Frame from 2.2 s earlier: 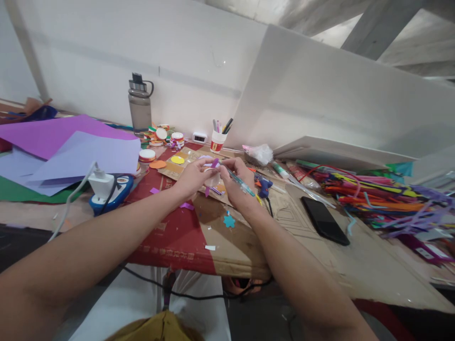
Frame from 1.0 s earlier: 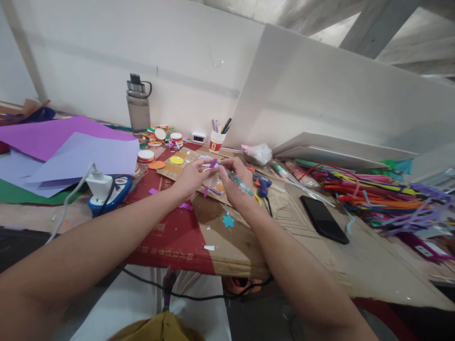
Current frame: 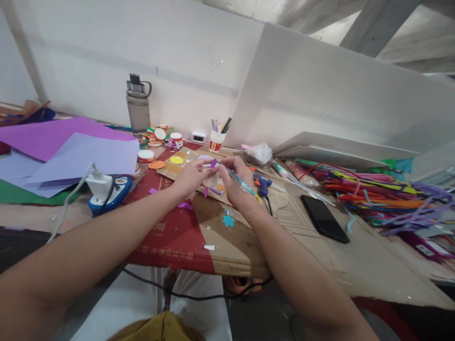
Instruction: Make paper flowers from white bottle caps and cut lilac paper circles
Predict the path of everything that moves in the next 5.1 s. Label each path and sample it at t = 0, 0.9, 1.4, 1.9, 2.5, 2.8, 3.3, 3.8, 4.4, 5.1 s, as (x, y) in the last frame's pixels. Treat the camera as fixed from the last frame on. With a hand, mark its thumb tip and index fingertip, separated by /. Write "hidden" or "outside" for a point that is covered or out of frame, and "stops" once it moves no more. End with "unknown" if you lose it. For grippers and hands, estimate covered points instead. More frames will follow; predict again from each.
left hand: (221, 169)/(219, 160) (222, 171)/(220, 160) (222, 171)/(220, 161) (223, 171)/(221, 161) (221, 171)/(220, 161) (221, 171)/(220, 161) (222, 169)/(221, 160) (220, 169)/(219, 160) (221, 169)/(220, 159) (212, 166)/(211, 161)

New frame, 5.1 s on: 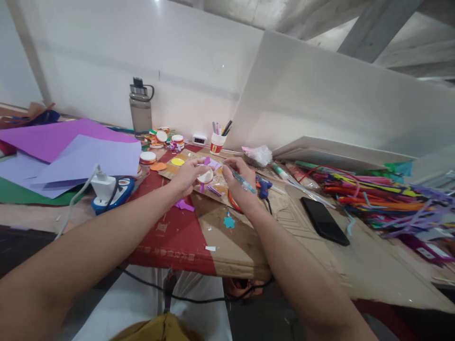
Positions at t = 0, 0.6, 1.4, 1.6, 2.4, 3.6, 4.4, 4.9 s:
white bottle cap flower with purple petals: (205, 175) (209, 176) (210, 177) (210, 177) (203, 170) (204, 159) stops
teal and silver craft knife: (245, 183) (242, 186) (242, 185) (242, 186) (241, 180) (191, 209) stops
left hand: (213, 168)/(212, 163) (220, 170)/(219, 162) (221, 172)/(221, 162) (221, 172)/(221, 161) (209, 164)/(207, 159) (203, 157)/(198, 151) (207, 158)/(202, 158) (207, 159)/(203, 157)
right hand: (224, 167)/(223, 164) (219, 168)/(219, 165) (221, 169)/(220, 165) (220, 168)/(220, 166) (225, 167)/(222, 164) (224, 177)/(221, 180) (219, 189)/(218, 191) (223, 185)/(219, 186)

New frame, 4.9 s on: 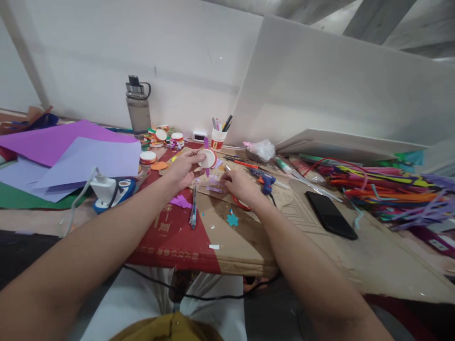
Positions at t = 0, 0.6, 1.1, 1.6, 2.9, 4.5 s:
white bottle cap flower with purple petals: (207, 158) (206, 158) (204, 156) (206, 159) (198, 147) (200, 149)
blue hot glue gun: (267, 181) (267, 181) (263, 176) hidden hidden (249, 152)
left hand: (207, 156)/(203, 154) (207, 156)/(203, 154) (205, 153)/(201, 150) (207, 155)/(201, 154) (200, 155)/(199, 149) (198, 154)/(201, 150)
right hand: (225, 182)/(220, 183) (237, 164)/(236, 168) (259, 180)/(263, 181) unknown

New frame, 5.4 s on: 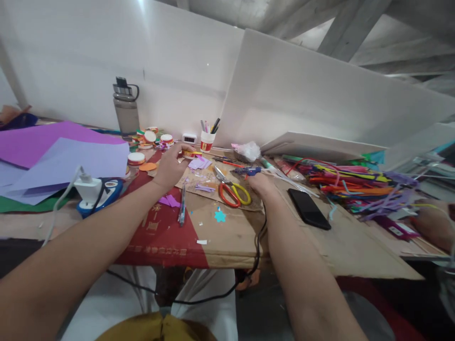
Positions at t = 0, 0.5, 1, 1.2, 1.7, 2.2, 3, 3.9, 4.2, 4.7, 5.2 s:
white bottle cap flower with purple petals: (191, 153) (191, 157) (192, 160) (192, 160) (196, 160) (199, 164) (204, 168) stops
small lilac paper petal: (205, 189) (205, 189) (205, 186) (205, 181) (210, 174) (214, 167) (219, 170) (218, 169) (217, 168) stops
left hand: (189, 158)/(193, 152) (193, 160)/(196, 156) (195, 161)/(197, 158) (196, 161)/(197, 158) (197, 163)/(198, 159) (200, 166)/(200, 161) (204, 171)/(204, 168) (206, 173)/(204, 169) (205, 173)/(204, 169) (206, 173)/(205, 168) (209, 173)/(206, 167)

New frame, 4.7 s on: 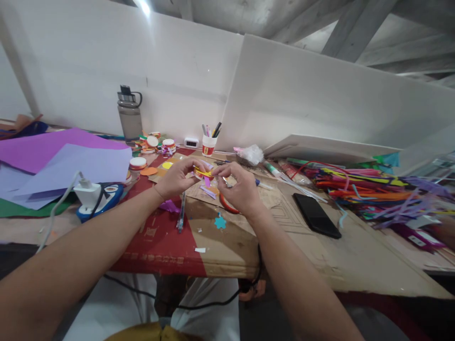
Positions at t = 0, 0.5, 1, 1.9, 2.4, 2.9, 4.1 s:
white bottle cap flower with purple petals: (203, 172) (204, 174) (206, 177) (207, 177) (207, 177) (207, 178) (196, 164)
small lilac paper petal: (213, 173) (212, 173) (224, 168) (224, 168) (223, 168) (223, 168) (208, 168)
left hand: (206, 177)/(204, 173) (208, 178)/(205, 171) (211, 178)/(207, 174) (211, 177)/(209, 173) (212, 177)/(208, 173) (211, 177)/(208, 173) (200, 164)/(195, 160)
right hand: (221, 179)/(223, 182) (217, 178)/(216, 169) (219, 167)/(217, 176) (217, 169)/(219, 178) (216, 170)/(217, 175) (217, 168)/(218, 176) (213, 184)/(213, 186)

